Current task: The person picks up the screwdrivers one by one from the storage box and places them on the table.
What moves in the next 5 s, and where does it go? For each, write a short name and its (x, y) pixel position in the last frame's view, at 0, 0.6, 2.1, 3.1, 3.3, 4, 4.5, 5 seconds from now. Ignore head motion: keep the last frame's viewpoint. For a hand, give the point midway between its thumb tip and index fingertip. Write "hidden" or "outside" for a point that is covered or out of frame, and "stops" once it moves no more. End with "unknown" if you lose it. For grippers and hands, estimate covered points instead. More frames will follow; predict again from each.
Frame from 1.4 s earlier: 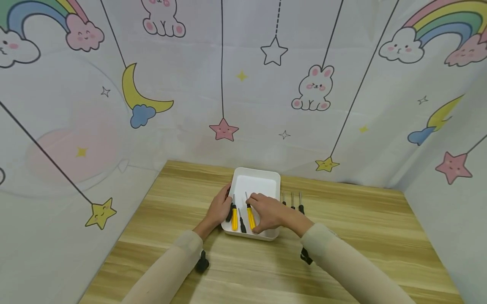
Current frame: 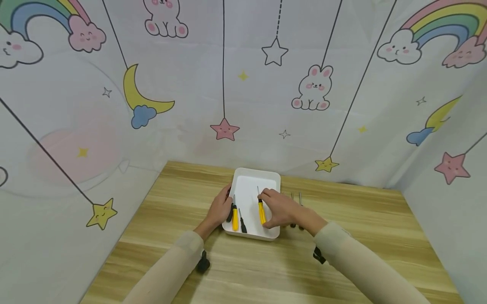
yellow-handled screwdriver: (261, 209) (269, 206) (289, 196) (302, 201) (304, 202) (309, 211) (310, 215) (311, 216)
right hand: (256, 210) (262, 207) (283, 198) (295, 203) (297, 203) (302, 211) (304, 215) (304, 216)

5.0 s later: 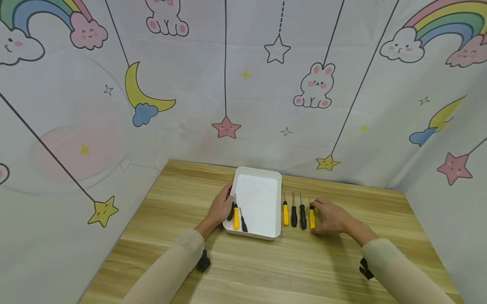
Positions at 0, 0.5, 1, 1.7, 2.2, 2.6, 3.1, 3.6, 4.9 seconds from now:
left hand: (229, 187) (229, 186) (229, 186) (229, 186) (229, 186) (229, 186) (229, 186) (229, 186) (239, 184)
right hand: (305, 216) (304, 215) (304, 214) (301, 211) (297, 209) (293, 207) (286, 205) (280, 203) (276, 190)

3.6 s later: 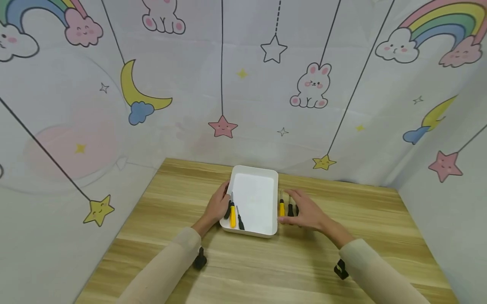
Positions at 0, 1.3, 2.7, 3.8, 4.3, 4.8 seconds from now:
left hand: (226, 185) (236, 183) (239, 222) stops
right hand: (277, 202) (273, 189) (263, 197) stops

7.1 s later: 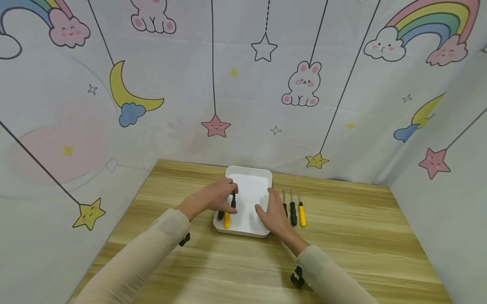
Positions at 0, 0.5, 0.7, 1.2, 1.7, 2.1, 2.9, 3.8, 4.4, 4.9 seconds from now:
small black screwdriver: (234, 199) (220, 191) (214, 189) (206, 190) (207, 195) (209, 198) (211, 200) (211, 202) (211, 202) hidden
left hand: (232, 202) (220, 195) (214, 194) (206, 193) (207, 198) (209, 201) (211, 203) (212, 199) (219, 196) (223, 204)

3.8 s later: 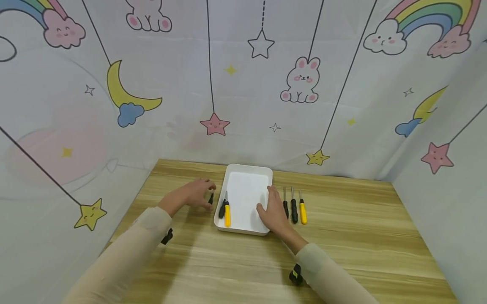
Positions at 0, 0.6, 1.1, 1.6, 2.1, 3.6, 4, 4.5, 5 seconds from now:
yellow-handled screwdriver: (228, 212) (228, 212) (228, 212) (228, 212) (228, 212) (229, 212) (229, 211) (232, 207) (232, 202)
left hand: (212, 198) (219, 194) (224, 203) (225, 210) (225, 214) (226, 215) (226, 215) (230, 210) (231, 205)

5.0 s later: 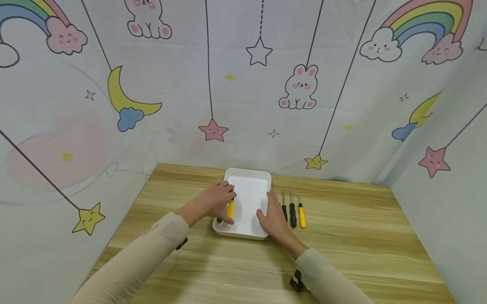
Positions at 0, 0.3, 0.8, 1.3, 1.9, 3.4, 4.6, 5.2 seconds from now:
yellow-handled screwdriver: (231, 206) (230, 203) (228, 198) (225, 197) (219, 195) (201, 197) (203, 203) (203, 203)
left hand: (230, 209) (229, 206) (228, 200) (225, 199) (218, 197) (201, 199) (203, 205) (203, 206)

